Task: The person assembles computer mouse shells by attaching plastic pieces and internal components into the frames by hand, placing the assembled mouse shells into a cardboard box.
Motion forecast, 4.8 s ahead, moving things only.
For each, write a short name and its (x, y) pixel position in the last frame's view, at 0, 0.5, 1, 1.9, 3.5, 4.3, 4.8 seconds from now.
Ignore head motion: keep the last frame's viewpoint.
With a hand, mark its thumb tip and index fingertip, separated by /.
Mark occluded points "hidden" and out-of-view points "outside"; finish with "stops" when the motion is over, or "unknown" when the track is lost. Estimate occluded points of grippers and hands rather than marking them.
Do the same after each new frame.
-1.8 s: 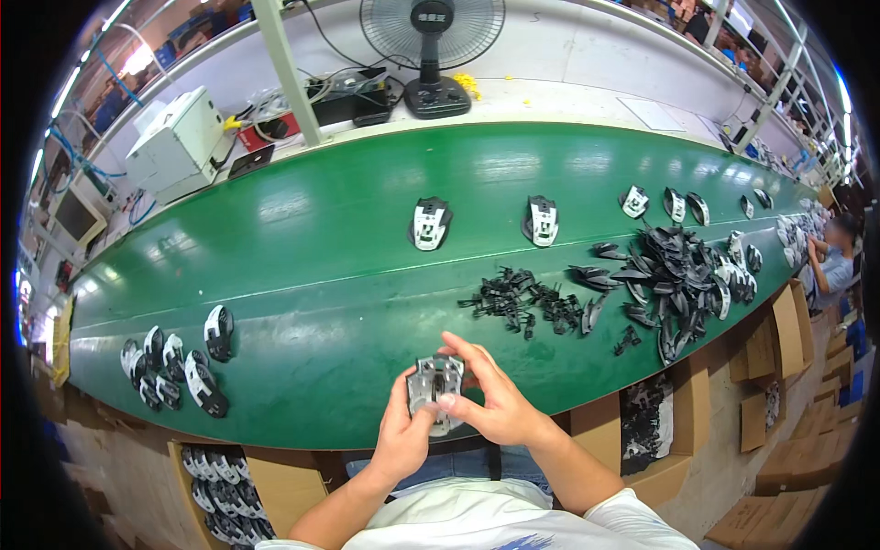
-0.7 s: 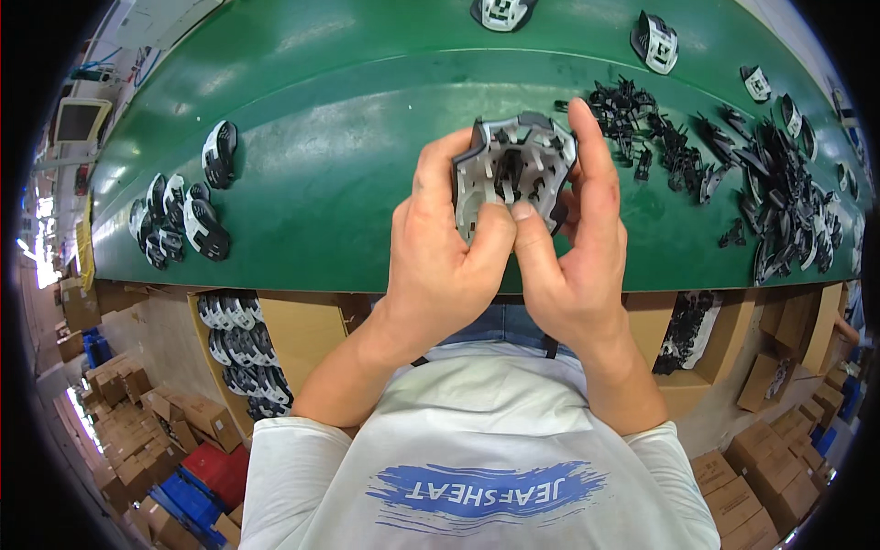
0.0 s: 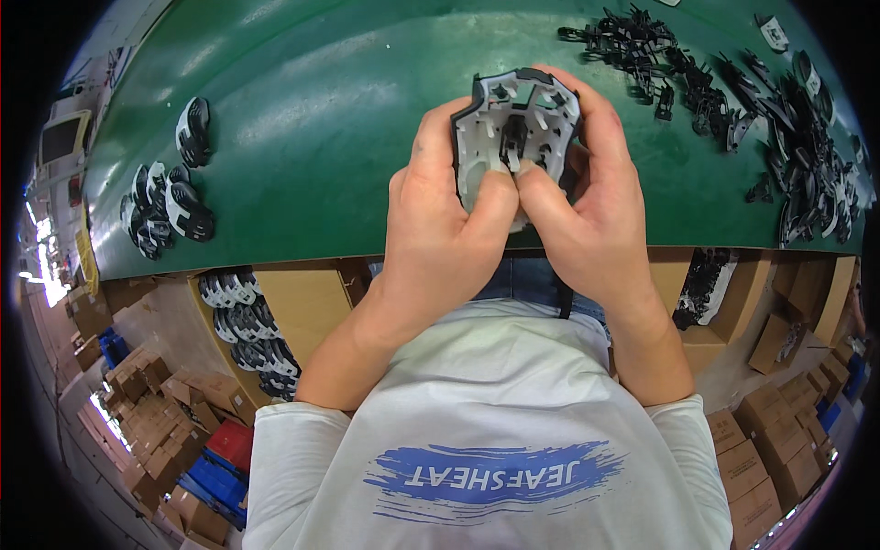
black and white mouse shell: (516, 142) (544, 178) (520, 171) (271, 386) hidden hidden hidden
black and white mouse shell: outside outside outside outside outside (479, 71) (527, 138)
small black plastic insert: hidden hidden hidden hidden hidden (616, 129) (579, 153)
left hand: (492, 167)/(483, 107) (524, 233)/(511, 108) (499, 195)/(503, 116) (281, 375)/(259, 385) outside (393, 65)/(485, 32) (467, 151)/(506, 80)
right hand: (531, 168)/(541, 78) (588, 270)/(550, 113) (573, 235)/(546, 104) (536, 130)/(514, 88) (611, 118)/(616, 81) (624, 130)/(630, 86) (586, 169)/(598, 130)

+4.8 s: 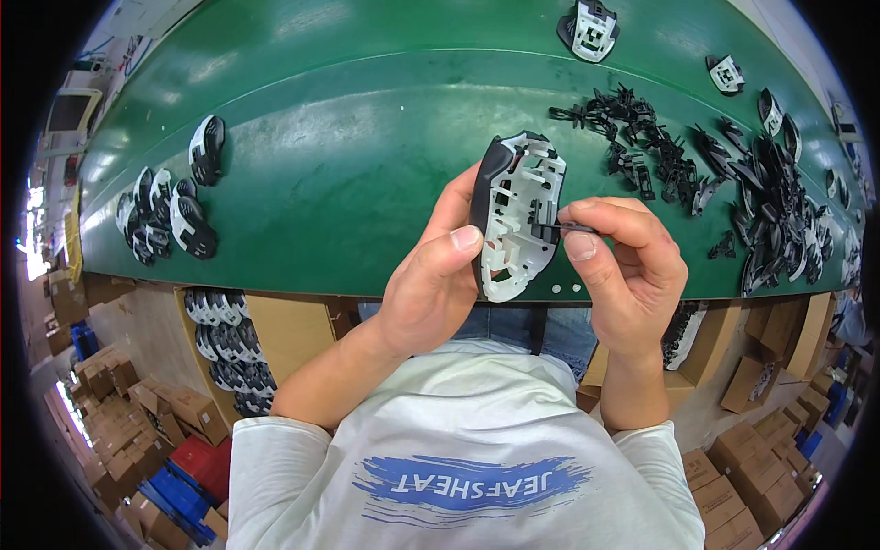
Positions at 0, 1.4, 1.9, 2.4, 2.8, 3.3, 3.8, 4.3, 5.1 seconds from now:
black and white mouse shell: (517, 216) (524, 242) (536, 245) (551, 258) (542, 258) (543, 253) (520, 244) (531, 247) (489, 250)
small black plastic insert: (557, 227) (523, 247) (536, 240) (556, 252) (543, 245) (540, 249) (517, 241) (530, 245) (403, 361)
left hand: (469, 222)/(503, 156) (473, 241)/(521, 191) (501, 249)/(532, 198) (522, 264)/(551, 210) (507, 257)/(540, 210) (493, 259)/(524, 213) (499, 266)/(490, 200) (504, 265)/(508, 234) (443, 295)/(463, 232)
right hand: (561, 239)/(573, 209) (532, 279)/(529, 244) (543, 265)/(551, 241) (560, 257)/(578, 248) (546, 251)/(562, 241) (546, 275)/(573, 191) (525, 261)/(550, 187) (530, 264)/(570, 194) (493, 261)/(492, 176)

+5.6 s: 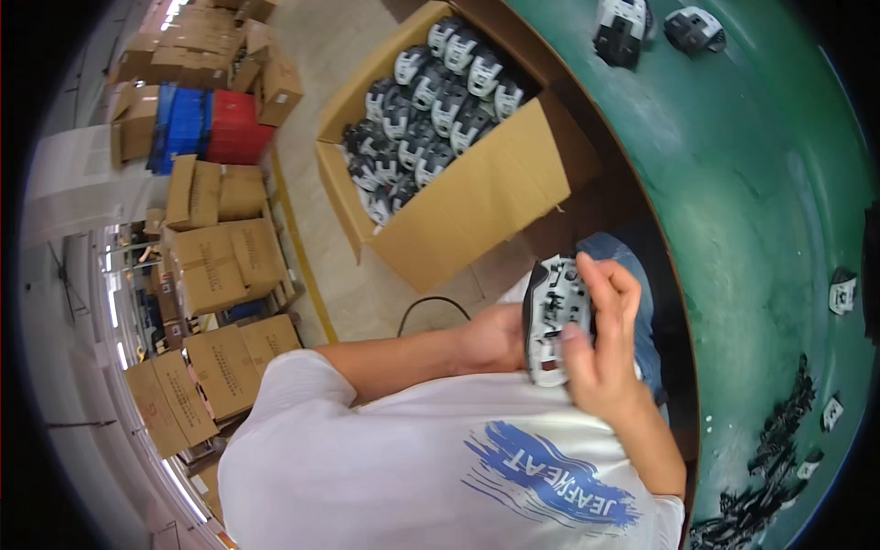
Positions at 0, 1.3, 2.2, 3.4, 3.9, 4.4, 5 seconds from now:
black and white mouse shell: (842, 290) (842, 290) (851, 290) (769, 384) (764, 368) (765, 378) (749, 378)
small black plastic insert: hidden hidden hidden (769, 382) (761, 365) (753, 379) (749, 373)
left hand: (546, 288)/(590, 289) (373, 120)/(361, 96) (842, 292)/(850, 249) (762, 392)/(785, 338) (761, 365)/(773, 327) (743, 399)/(784, 343) (754, 363)/(763, 355)
right hand: (574, 330)/(588, 264) (648, 377)/(663, 345) (740, 428)/(750, 424) (759, 397)/(768, 401) (739, 389)/(761, 385) (741, 394)/(752, 396) (734, 387)/(756, 388)

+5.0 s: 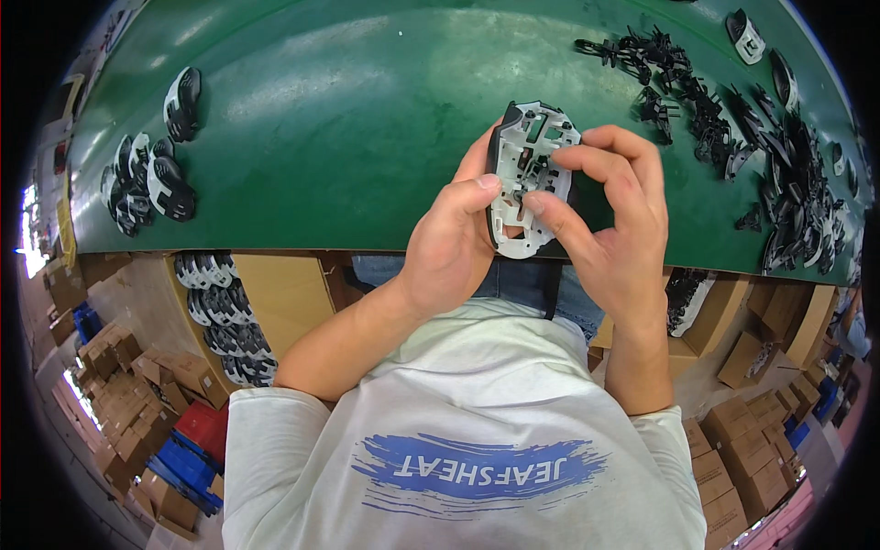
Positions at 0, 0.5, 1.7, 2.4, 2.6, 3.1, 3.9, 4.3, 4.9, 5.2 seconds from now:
black and white mouse shell: (531, 176) (538, 188) (523, 205) (522, 215) (518, 229) (515, 221) (533, 224) (526, 236) (532, 236) (541, 240)
small black plastic insert: (525, 170) (537, 185) hidden hidden (516, 225) (517, 217) (534, 226) (526, 237) (530, 234) (540, 238)
left hand: (488, 176)/(525, 126) (501, 179)/(524, 130) (506, 246)/(512, 165) (503, 266)/(503, 180) (481, 237)/(505, 177) (481, 233)/(504, 168) (506, 222)/(532, 175) (502, 212)/(539, 185) (507, 209)/(544, 183) (521, 219)/(549, 187)
right hand: (536, 201)/(555, 166) (551, 197)/(566, 169) (529, 217)/(547, 212) (529, 232)/(541, 228) (525, 232)/(538, 219) (528, 245)/(541, 192) (552, 236)/(549, 222) (547, 237)/(550, 224) (554, 248)/(560, 222) (559, 248)/(560, 230)

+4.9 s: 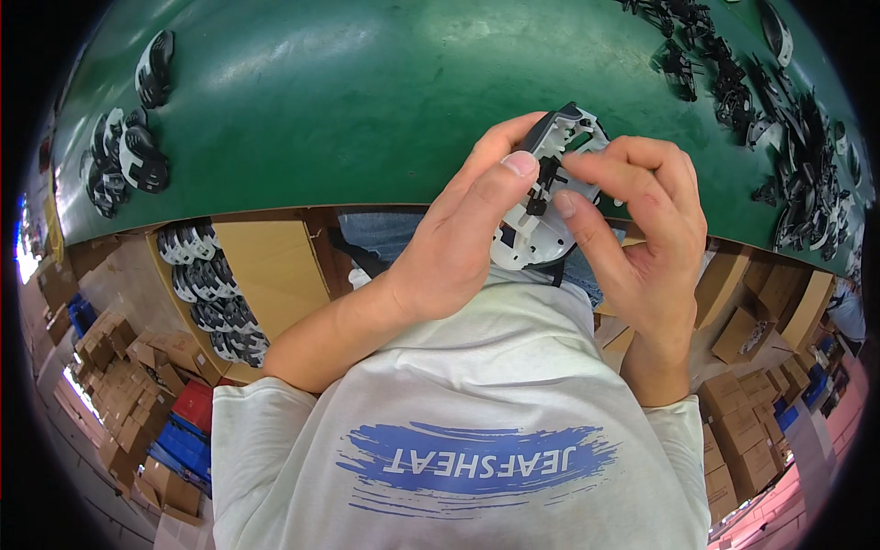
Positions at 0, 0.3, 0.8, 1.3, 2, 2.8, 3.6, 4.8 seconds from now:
black and white mouse shell: (549, 186) (559, 190) (554, 191) (561, 189) (552, 200) (564, 203) (564, 195) (535, 177)
small black plastic insert: (545, 184) (556, 189) (553, 183) (552, 193) (550, 207) (561, 193) (571, 195) (531, 176)
left hand: (521, 152)/(559, 128) (538, 164)/(565, 133) (531, 163)/(562, 131) (549, 177)/(568, 137) (540, 155)/(574, 143) (530, 178)/(561, 139) (531, 247)/(547, 142) (504, 203)/(500, 136)
right hand: (571, 201)/(582, 170) (577, 202)/(580, 180) (582, 205)/(588, 179) (591, 197)/(593, 193) (581, 197)/(585, 184) (589, 205)/(594, 181) (575, 198)/(619, 166) (538, 203)/(588, 105)

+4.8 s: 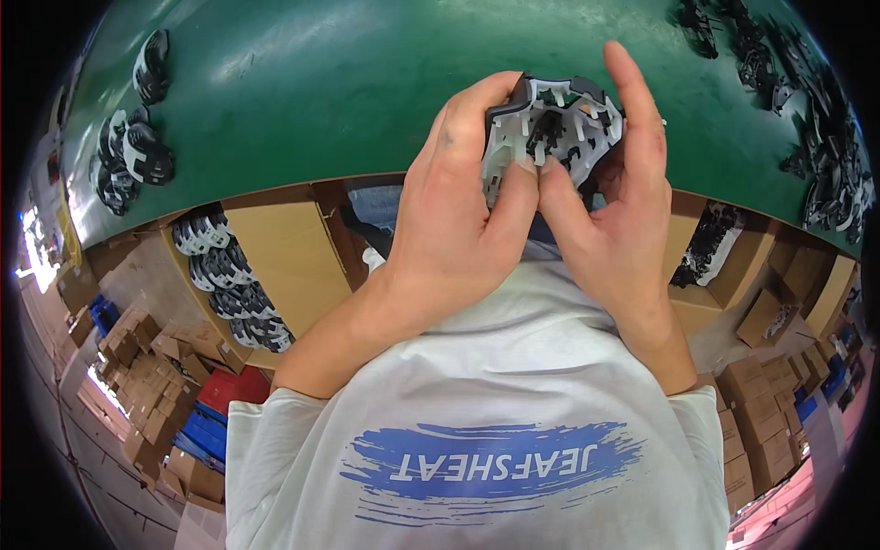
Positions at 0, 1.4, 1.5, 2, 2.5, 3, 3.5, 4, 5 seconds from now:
black and white mouse shell: (550, 135) (383, 177) (347, 206) (260, 349) (252, 331) hidden hidden hidden hidden
black and white mouse shell: hidden hidden hidden hidden hidden hidden hidden outside (572, 51)
small black plastic insert: (546, 133) (379, 186) (347, 213) hidden hidden hidden hidden hidden hidden
small black plastic insert: hidden hidden hidden hidden hidden hidden hidden (737, 52) (653, 83)
left hand: (518, 164)/(509, 93) (300, 225)/(405, 130) (283, 246)/(372, 147) (261, 346)/(256, 349) (267, 326)/(239, 329) (156, 246)/(130, 245) unknown
right hand: (555, 164)/(602, 55) (402, 221)/(369, 60) (346, 245)/(328, 87) (411, 94)/(378, 52) (437, 126)/(404, 81) (431, 168)/(390, 118) (683, 106)/(691, 79) (732, 58)/(741, 46) (656, 112)/(690, 51)

